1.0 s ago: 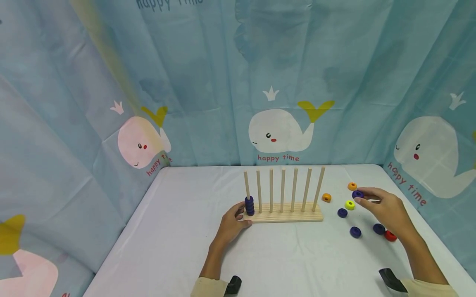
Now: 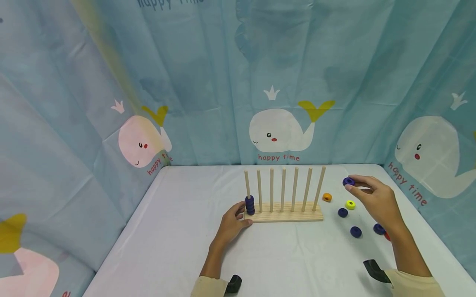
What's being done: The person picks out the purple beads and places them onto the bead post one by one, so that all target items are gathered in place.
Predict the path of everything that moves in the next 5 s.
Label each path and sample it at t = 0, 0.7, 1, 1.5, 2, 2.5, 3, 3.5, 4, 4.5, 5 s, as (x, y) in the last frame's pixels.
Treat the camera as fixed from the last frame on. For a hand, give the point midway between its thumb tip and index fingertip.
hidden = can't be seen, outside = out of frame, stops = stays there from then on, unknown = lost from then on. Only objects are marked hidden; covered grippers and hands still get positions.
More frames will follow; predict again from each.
purple bead: (348, 181) (339, 175) (336, 172) (329, 168) (318, 169) (303, 169) (292, 169) (281, 170) (268, 167) (261, 167) (255, 167)
right hand: (347, 183) (337, 176) (333, 174) (327, 171) (316, 170) (302, 171) (290, 171) (277, 171) (263, 169) (255, 168) (251, 168)

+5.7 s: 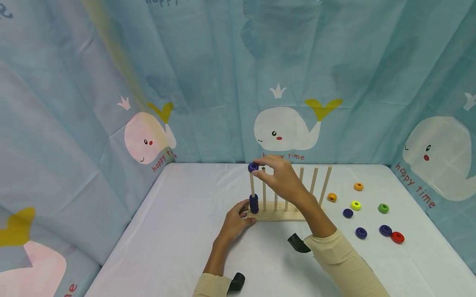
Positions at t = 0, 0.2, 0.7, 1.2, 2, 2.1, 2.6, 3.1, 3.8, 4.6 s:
purple bead: (253, 167) (252, 167) (253, 193) stops
right hand: (249, 168) (247, 168) (248, 168) (262, 165) (291, 173) (295, 174) (322, 182) (342, 194) (375, 212) (384, 224)

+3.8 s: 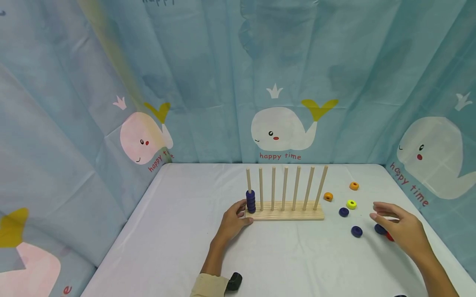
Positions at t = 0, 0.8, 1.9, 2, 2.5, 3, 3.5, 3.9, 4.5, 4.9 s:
purple bead: (380, 229) (380, 229) (380, 228) (381, 226) (380, 216) (372, 206) (367, 199) (360, 194) (351, 185) (342, 177)
right hand: (370, 211) (379, 223) (378, 231) (379, 229) (380, 218) (370, 207) (363, 201) (357, 195) (349, 186) (339, 179)

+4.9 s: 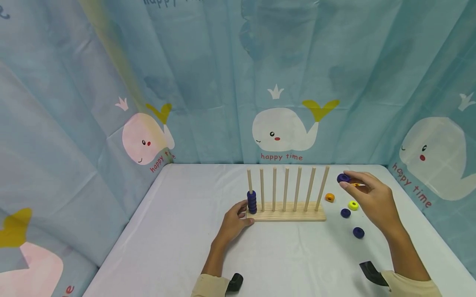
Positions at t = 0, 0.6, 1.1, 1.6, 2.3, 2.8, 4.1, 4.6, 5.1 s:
purple bead: (343, 178) (331, 172) (320, 169) (300, 165) (281, 163) (272, 164) (253, 169) (251, 167) (251, 189)
right hand: (341, 180) (329, 174) (318, 170) (298, 166) (277, 165) (268, 165) (248, 170) stops

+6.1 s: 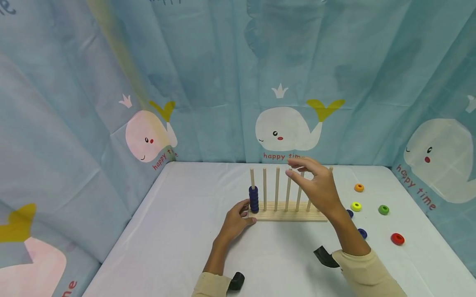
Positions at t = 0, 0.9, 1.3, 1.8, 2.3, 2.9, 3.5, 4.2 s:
right hand: (284, 168) (330, 177) (339, 186) (343, 196) (346, 208) (346, 213) stops

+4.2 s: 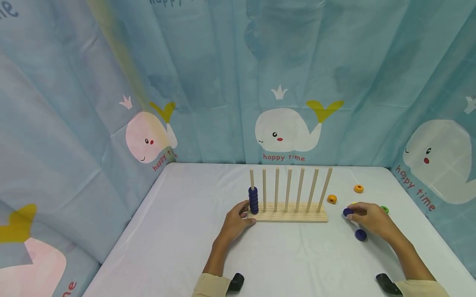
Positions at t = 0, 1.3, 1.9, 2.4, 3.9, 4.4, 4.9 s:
purple bead: (348, 212) (349, 185) (348, 176) (338, 171) (294, 167) (284, 165) (275, 164)
right hand: (347, 214) (347, 187) (346, 178) (336, 174) (292, 169) (281, 166) (271, 164)

